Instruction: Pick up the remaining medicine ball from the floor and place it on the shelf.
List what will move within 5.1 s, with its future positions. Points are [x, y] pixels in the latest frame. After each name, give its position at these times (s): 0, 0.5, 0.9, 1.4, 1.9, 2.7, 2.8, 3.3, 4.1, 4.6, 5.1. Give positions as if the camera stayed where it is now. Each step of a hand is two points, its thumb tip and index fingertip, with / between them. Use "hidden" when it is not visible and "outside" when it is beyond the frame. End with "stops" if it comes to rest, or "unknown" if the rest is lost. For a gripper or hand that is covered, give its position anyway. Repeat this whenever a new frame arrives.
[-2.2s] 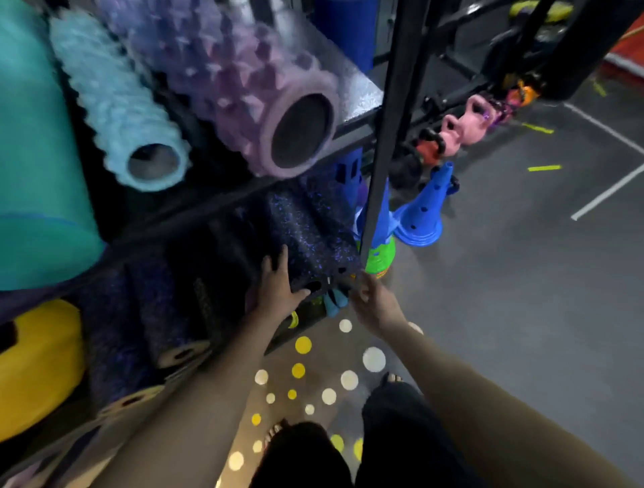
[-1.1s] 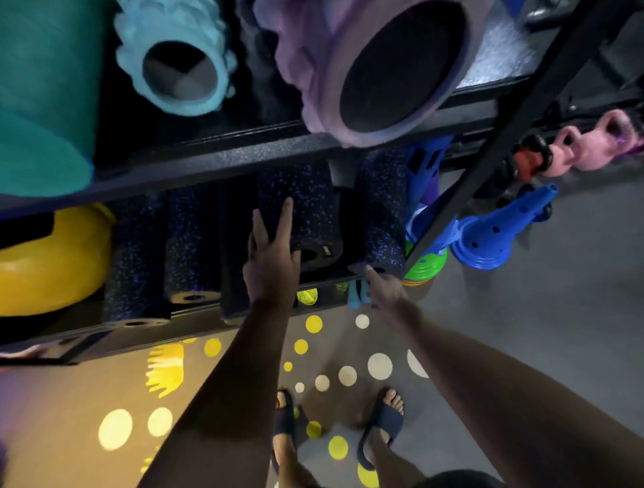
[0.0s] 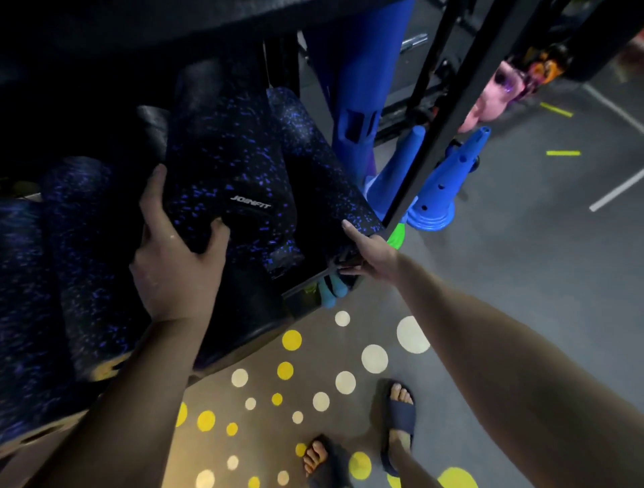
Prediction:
thick blue-speckled black foam roller: [229, 166] [232, 161] [198, 168] [195, 172] [167, 183] [125, 205] [135, 203] [242, 157] [279, 160] [279, 163] [281, 157]
slim blue-speckled black foam roller: [285, 257] [285, 257] [285, 257] [278, 227] [264, 214] [257, 205] [258, 203] [292, 278] stops
smooth black foam roller: [241, 307] [241, 307] [241, 307] [241, 307] [241, 307] [241, 307] [241, 307] [241, 307] [212, 223] [190, 202] [196, 186]
left hand: [215, 219]/[156, 171] [220, 218]/[161, 172] [191, 226]/[119, 184] [185, 229]/[105, 194] [154, 240]/[62, 212] [117, 255]/[9, 241] [131, 253]/[29, 233] [259, 227]/[204, 180] [299, 323]/[265, 266] [241, 293]/[199, 254] [279, 256]/[213, 250]
right hand: [338, 223]/[339, 245] [348, 212]/[347, 231] [347, 220]/[348, 239] [294, 257]/[292, 285] [272, 239]/[276, 258] [297, 265]/[298, 270] [296, 265]/[296, 269] [327, 221]/[338, 196] [339, 233]/[337, 172] [339, 241]/[341, 180] [345, 237]/[346, 177]

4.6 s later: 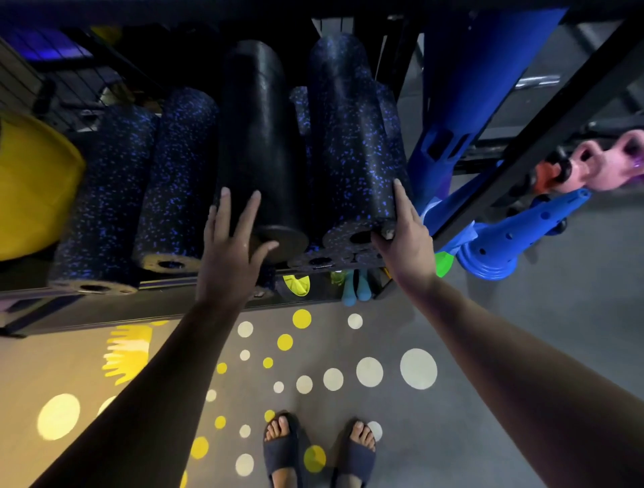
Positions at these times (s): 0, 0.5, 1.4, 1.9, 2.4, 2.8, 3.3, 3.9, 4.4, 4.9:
thick blue-speckled black foam roller: [350, 146] [354, 142] [357, 157] stops
smooth black foam roller: [264, 151] [274, 140] [275, 150] [272, 164] stops
blue-speckled black foam roller: [216, 207] [216, 207] [216, 207] [217, 215] [193, 201] [220, 194] [222, 194] stops
left hand: [273, 242]/[254, 195] [316, 223]/[266, 197] [312, 224]/[264, 168] [236, 291]/[210, 255] [223, 271]/[228, 234] [238, 258]/[246, 225] [218, 276]/[204, 225] [148, 282]/[145, 227] [188, 273]/[184, 222] [176, 275]/[183, 221]
right hand: [375, 236]/[399, 180] [382, 234]/[405, 179] [366, 254]/[427, 219] [303, 294]/[314, 285] [284, 291]/[285, 265] [302, 296]/[313, 268] [277, 292]/[273, 270] [259, 273]/[236, 241] [254, 274]/[233, 242] [254, 278]/[232, 246]

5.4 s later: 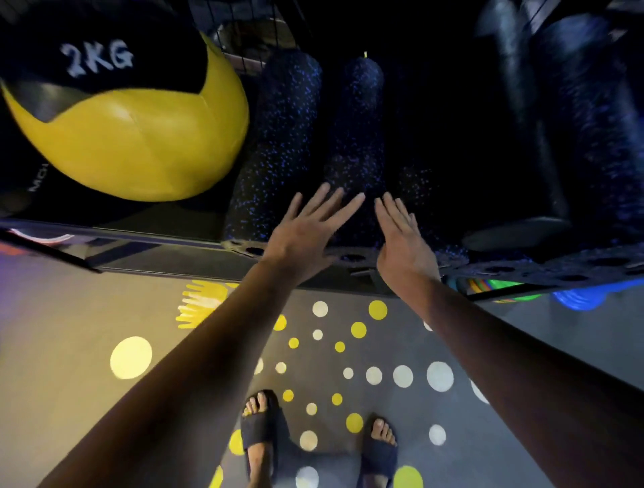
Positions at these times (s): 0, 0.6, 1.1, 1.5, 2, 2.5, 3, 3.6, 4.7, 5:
blue-speckled black foam roller: [357, 161] [342, 152] stops
blue-speckled black foam roller: [274, 151] [283, 150] [286, 144] [286, 198] stops
left hand: [340, 256]/[355, 187] [293, 251]/[293, 193] [291, 252]/[296, 194] [275, 214]/[258, 148] outside unknown
right hand: [391, 245]/[383, 195] [340, 248]/[347, 205] [342, 247]/[349, 205] [363, 240]/[357, 194] [82, 138]/[93, 67] unknown

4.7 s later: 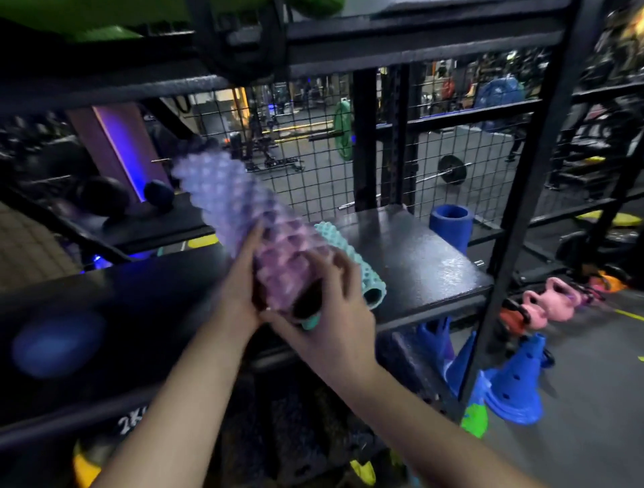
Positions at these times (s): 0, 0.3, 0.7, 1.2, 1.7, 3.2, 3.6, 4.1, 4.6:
pink and purple knobby foam roller: [254, 229] [175, 267] [237, 289] [309, 266] [372, 245] [357, 253] [330, 261] hidden hidden
smooth teal foam roller: [310, 322] [310, 322] [332, 264] [363, 250] [410, 241] [395, 245] [365, 247] hidden hidden
small light teal knobby foam roller: [352, 264] [328, 245] [367, 251] [396, 246] [436, 246] [422, 232] [422, 232] hidden hidden
small dark blue ball: [57, 342] [57, 342] [57, 342] [57, 342] [57, 342] [57, 342] [57, 342] [56, 342] [71, 334]
left hand: [265, 221]/[291, 233] [203, 270]/[191, 259] [253, 285]/[246, 283] [317, 260]/[304, 256] [369, 242]/[349, 236] [344, 238]/[327, 234] [128, 340]/[127, 322] outside outside
right hand: [267, 310]/[307, 256] [295, 264]/[327, 237] [350, 261]/[378, 257] [403, 257]/[416, 246] [448, 251]/[462, 242] [408, 279]/[408, 259] [215, 282]/[233, 307] [15, 355]/[57, 311] [12, 382]/[33, 314]

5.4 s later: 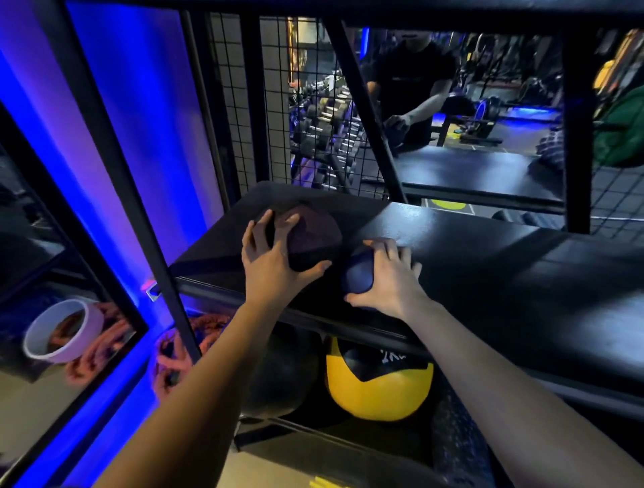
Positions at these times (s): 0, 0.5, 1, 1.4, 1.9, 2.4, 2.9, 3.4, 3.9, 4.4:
black Mountsea 3KG medicine ball: [280, 370] [280, 370] [280, 370] [280, 370] [280, 370] [280, 370] [280, 370] [280, 370] [280, 370] [258, 332]
left hand: [326, 264]/[291, 218] [317, 239]/[293, 210] [324, 381]/[327, 379] [352, 405]/[348, 405] [360, 363]/[337, 348] [384, 388]/[364, 345] [375, 380]/[348, 349] [376, 408]/[352, 354] [245, 373]/[239, 358] [235, 330]/[232, 312]
right hand: [343, 302]/[368, 243] [348, 270]/[398, 217] [387, 397]/[390, 404] [402, 421]/[413, 406] [381, 402]/[396, 383] [414, 401]/[444, 393] [411, 381]/[430, 389] [411, 408]/[426, 406] [323, 396]/[334, 378] [264, 318]/[295, 304]

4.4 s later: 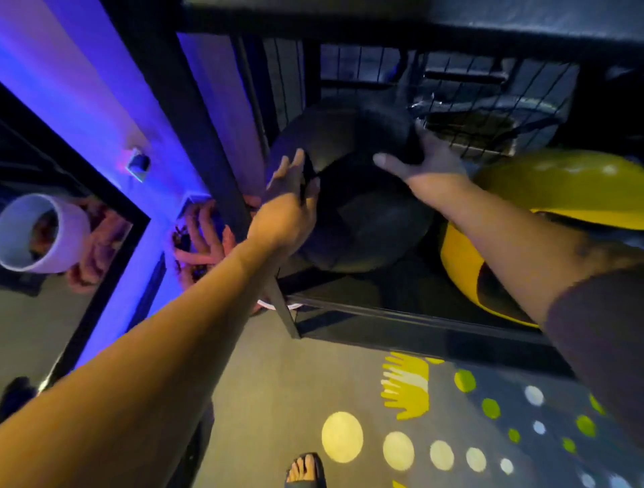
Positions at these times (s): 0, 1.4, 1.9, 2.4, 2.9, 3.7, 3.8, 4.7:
black Mountsea 3KG medicine ball: [352, 183] [320, 172] [321, 173] [334, 180] [356, 183] [370, 199] [371, 198] [387, 215]
left hand: [314, 182]/[296, 150] [361, 182]/[319, 134] [324, 196]/[316, 142] [318, 235]/[327, 163] [298, 257]/[291, 265] [291, 259]/[289, 252] [286, 254]/[283, 245] [384, 284]/[382, 248]
right hand: [374, 148]/[415, 123] [414, 169]/[414, 158] unknown

